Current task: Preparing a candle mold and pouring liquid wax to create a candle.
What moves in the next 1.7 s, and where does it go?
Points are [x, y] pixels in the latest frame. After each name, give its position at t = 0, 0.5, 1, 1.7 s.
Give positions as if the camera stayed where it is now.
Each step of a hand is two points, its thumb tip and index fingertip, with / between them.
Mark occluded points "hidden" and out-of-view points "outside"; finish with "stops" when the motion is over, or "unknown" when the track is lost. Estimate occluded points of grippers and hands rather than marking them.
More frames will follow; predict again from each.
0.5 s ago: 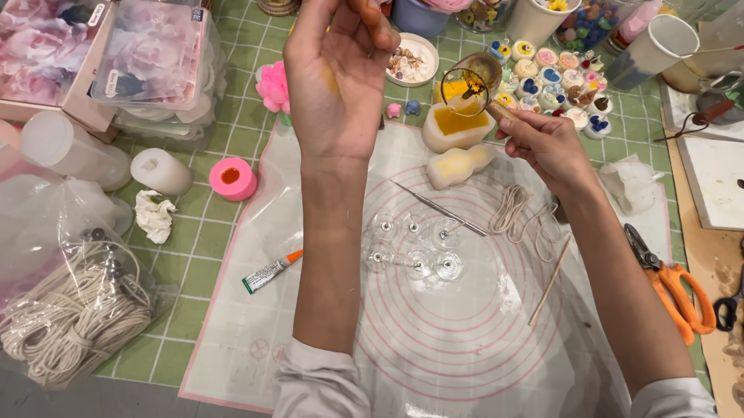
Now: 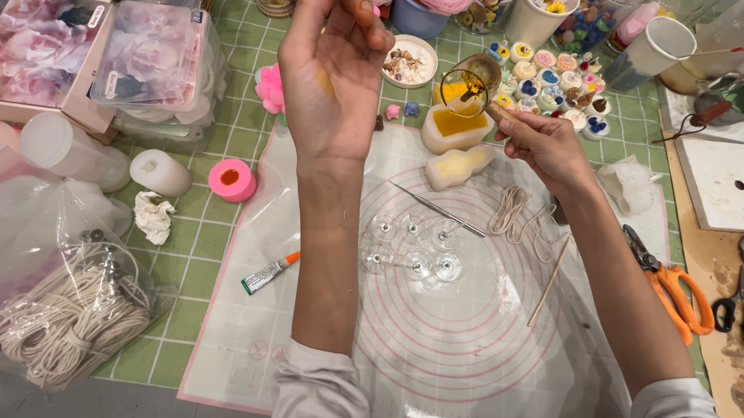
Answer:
right hand: [508, 122]/[497, 116] [510, 119]/[498, 121] [513, 117]/[500, 116] [521, 109]/[507, 115]

